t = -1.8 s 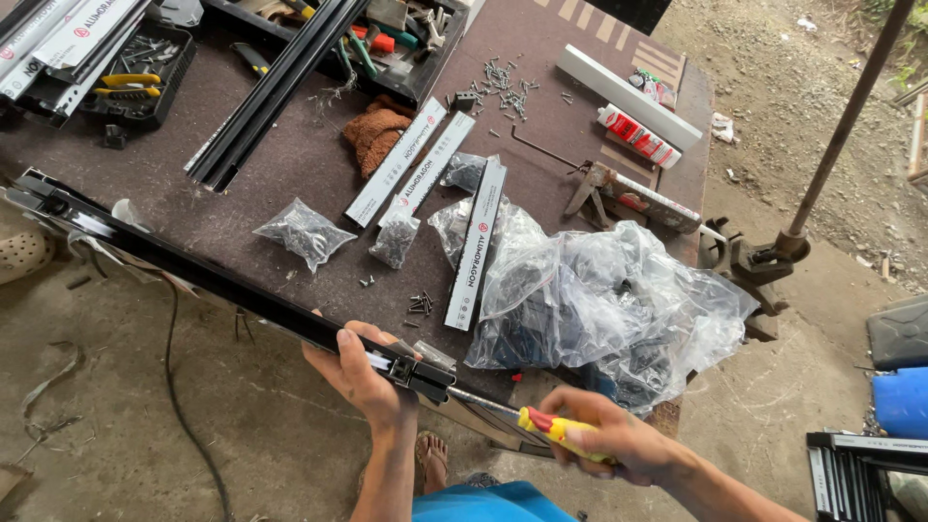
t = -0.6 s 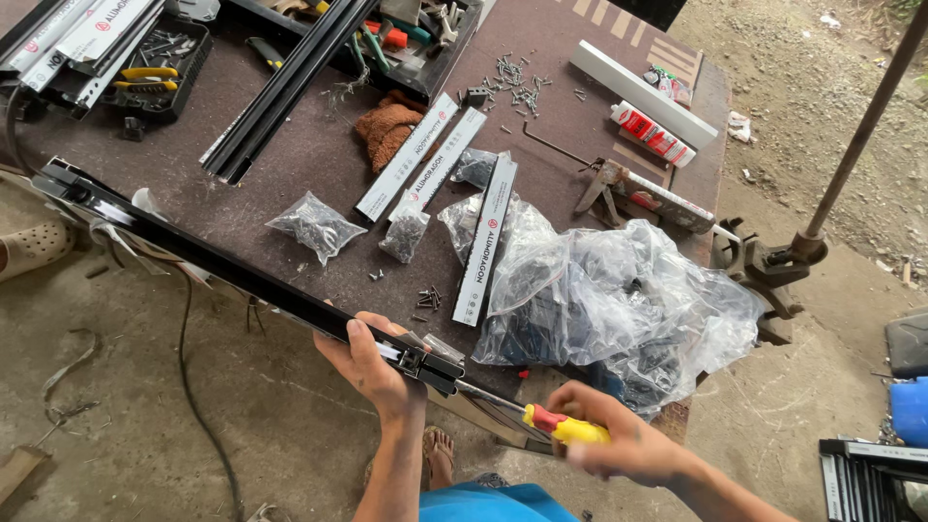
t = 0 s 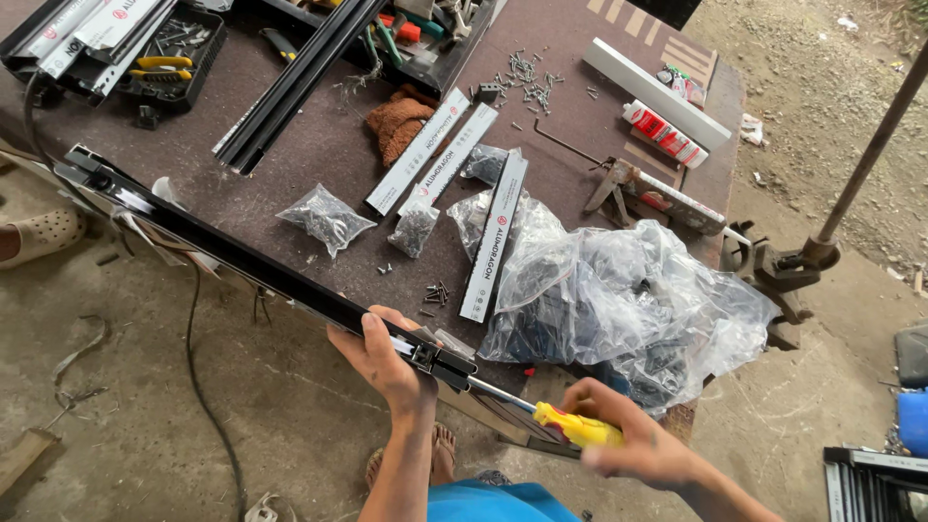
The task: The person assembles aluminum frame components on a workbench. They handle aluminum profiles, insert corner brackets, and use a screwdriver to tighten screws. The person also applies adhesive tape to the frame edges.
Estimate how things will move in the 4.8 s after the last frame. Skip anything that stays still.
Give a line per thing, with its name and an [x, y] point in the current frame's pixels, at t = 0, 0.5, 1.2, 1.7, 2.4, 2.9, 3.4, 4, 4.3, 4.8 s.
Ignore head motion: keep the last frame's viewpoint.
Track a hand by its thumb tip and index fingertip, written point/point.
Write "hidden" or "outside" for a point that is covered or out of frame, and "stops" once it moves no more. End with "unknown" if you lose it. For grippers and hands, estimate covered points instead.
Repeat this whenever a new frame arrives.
long black aluminum profile with rollers: [267, 270] [263, 267] [263, 267] [266, 269] [269, 271] [278, 273] [285, 281] stops
left hand: [370, 316]/[343, 296] [366, 316]/[339, 294] [362, 315]/[340, 295] [368, 316]/[343, 297] [371, 317]/[347, 297] [378, 321]/[354, 302] [383, 331]/[356, 307] [379, 331]/[353, 303] [376, 325]/[354, 303] [385, 329]/[353, 304]
right hand: [578, 454]/[564, 414] [577, 432]/[548, 422] [567, 445]/[563, 403] [576, 447]/[560, 416] [563, 458]/[565, 415] [583, 448]/[559, 412] [579, 453]/[566, 424] [577, 443]/[559, 421] [572, 455]/[567, 410] [578, 436]/[555, 417]

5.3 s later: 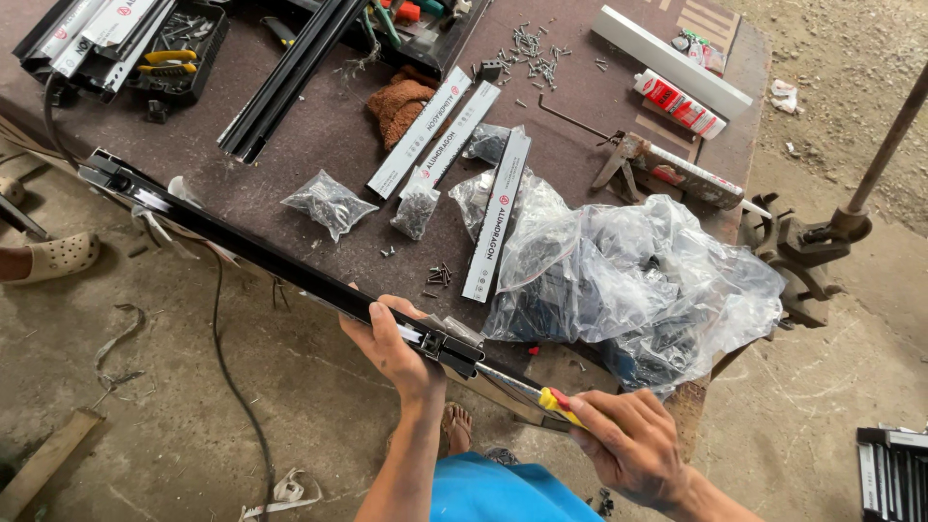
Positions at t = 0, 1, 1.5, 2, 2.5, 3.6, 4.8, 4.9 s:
long black aluminum profile with rollers: [283, 264] [287, 267] [290, 269] [291, 270] [293, 272] [300, 278] stops
yellow and red screwdriver: [552, 400] [559, 407] [560, 408] [561, 408] [563, 412] [555, 423] [568, 422] [567, 422]
left hand: [376, 308]/[357, 286] [384, 312]/[361, 288] [388, 317]/[366, 291] [389, 319]/[369, 295] [390, 319]/[368, 291] [436, 329]/[396, 330] [402, 333]/[375, 305] [406, 332]/[374, 303]
right hand: [576, 429]/[575, 401] [587, 450]/[576, 407] [591, 434]/[573, 404] [581, 439]/[580, 410] [588, 446]/[589, 402] [585, 453]/[566, 409] [591, 456]/[592, 417] [595, 451]/[584, 412]

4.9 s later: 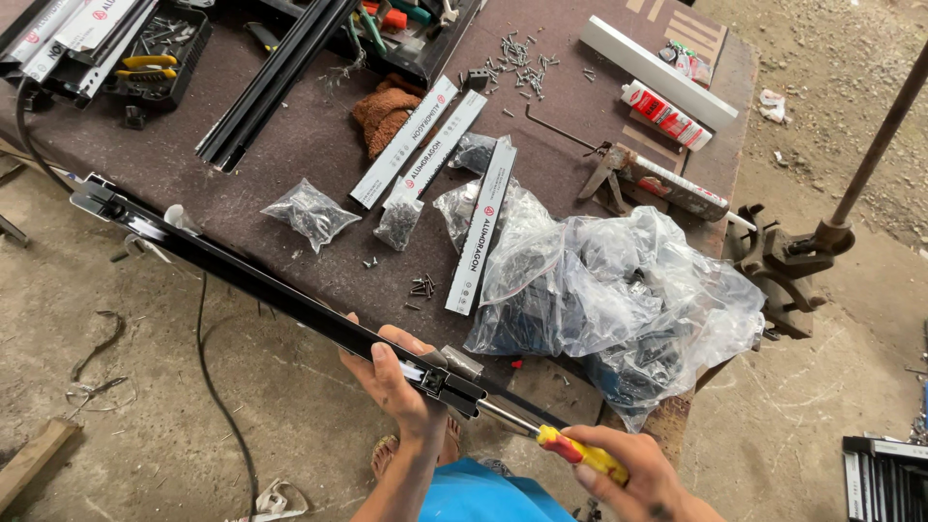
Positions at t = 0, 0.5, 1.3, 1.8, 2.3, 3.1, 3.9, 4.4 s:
right hand: [578, 468]/[568, 428] [573, 465]/[568, 434] [592, 469]/[567, 426] [587, 447]/[571, 431] [572, 466]/[572, 435] [576, 460]/[570, 430] [588, 432]/[561, 435] [588, 467]/[577, 428]

